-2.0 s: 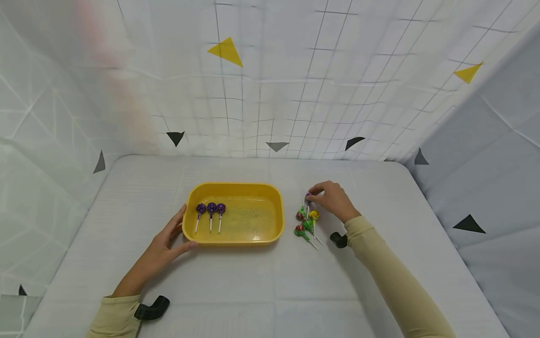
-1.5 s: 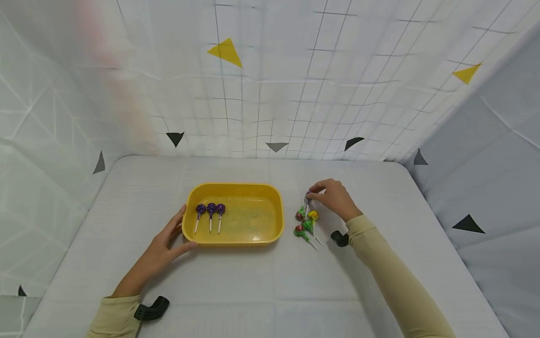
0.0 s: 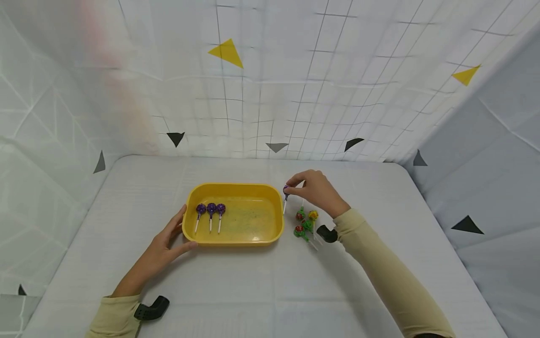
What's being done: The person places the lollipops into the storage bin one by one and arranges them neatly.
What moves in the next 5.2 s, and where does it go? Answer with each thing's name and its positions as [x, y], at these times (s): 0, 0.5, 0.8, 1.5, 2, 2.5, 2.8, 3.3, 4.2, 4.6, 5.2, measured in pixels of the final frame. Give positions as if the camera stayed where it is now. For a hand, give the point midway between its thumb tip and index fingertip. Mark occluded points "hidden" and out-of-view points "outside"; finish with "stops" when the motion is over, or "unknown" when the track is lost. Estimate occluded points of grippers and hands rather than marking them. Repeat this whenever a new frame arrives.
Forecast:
purple lollipop: [286, 195] [274, 196] [265, 199] [248, 204] [243, 206] [236, 208] [233, 211] [230, 215] stops
right hand: [290, 190] [277, 192] [269, 194] [252, 199] [247, 200] [240, 203] [237, 205] [233, 209] stops

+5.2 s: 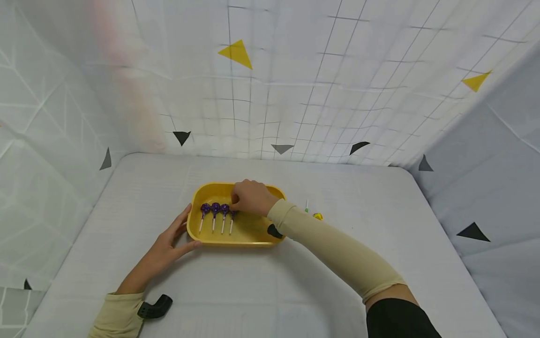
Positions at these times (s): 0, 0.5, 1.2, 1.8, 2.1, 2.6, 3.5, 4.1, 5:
yellow lollipop: [318, 217] [318, 217] [318, 217] [318, 217] [318, 217] [318, 220] [318, 218] [319, 206] [295, 200]
right hand: [237, 208] [240, 205] [267, 192] [301, 198] [312, 207] [320, 217] [321, 216] [321, 204] [298, 198]

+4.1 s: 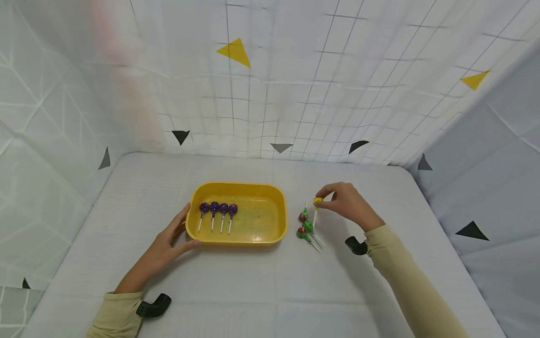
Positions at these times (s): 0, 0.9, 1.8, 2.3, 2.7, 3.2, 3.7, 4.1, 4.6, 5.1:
yellow lollipop: [317, 205] [294, 198] [269, 201] [259, 205] [252, 208] [246, 211] [244, 213] stops
right hand: [320, 203] [297, 196] [272, 200] [262, 203] [255, 204] [249, 206] stops

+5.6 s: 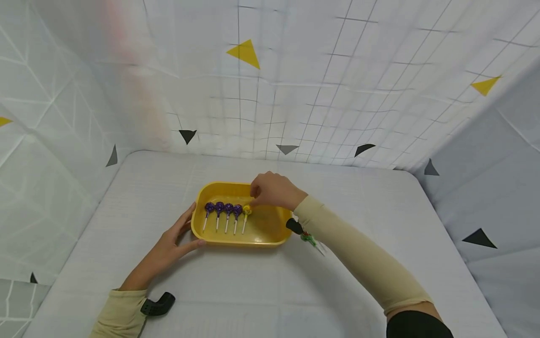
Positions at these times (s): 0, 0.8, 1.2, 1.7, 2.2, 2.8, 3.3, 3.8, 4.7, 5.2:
green and red lollipop: [309, 237] [309, 237] [309, 237] [309, 237] [307, 237] [307, 238] [308, 238] [307, 230] [296, 215] [284, 213]
right hand: [256, 201] [290, 200] [303, 213] [310, 231] [311, 238] [311, 238] [310, 236] [309, 227] [299, 212] [286, 209]

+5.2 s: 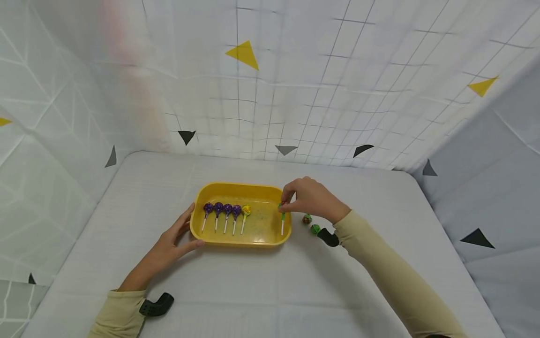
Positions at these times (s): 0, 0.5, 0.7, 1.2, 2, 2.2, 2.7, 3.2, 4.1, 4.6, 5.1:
green and red lollipop: [283, 213] [271, 212] [266, 212] [261, 214] [255, 216] stops
right hand: [285, 210] [273, 209] [268, 209] [264, 209] [260, 209] [259, 209] [259, 210] [260, 211] [258, 209] [260, 204] [275, 204]

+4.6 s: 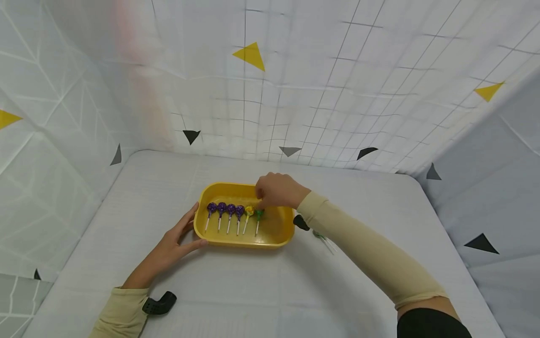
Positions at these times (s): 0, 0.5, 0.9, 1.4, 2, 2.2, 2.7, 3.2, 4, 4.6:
green and red lollipop: hidden [320, 233] [320, 233] [320, 233] [320, 233] [320, 233] [318, 234] [317, 234] [311, 224] [299, 213]
right hand: [264, 205] [279, 205] [294, 209] [314, 221] [322, 232] [322, 233] [322, 234] [321, 234] [315, 221] [302, 212]

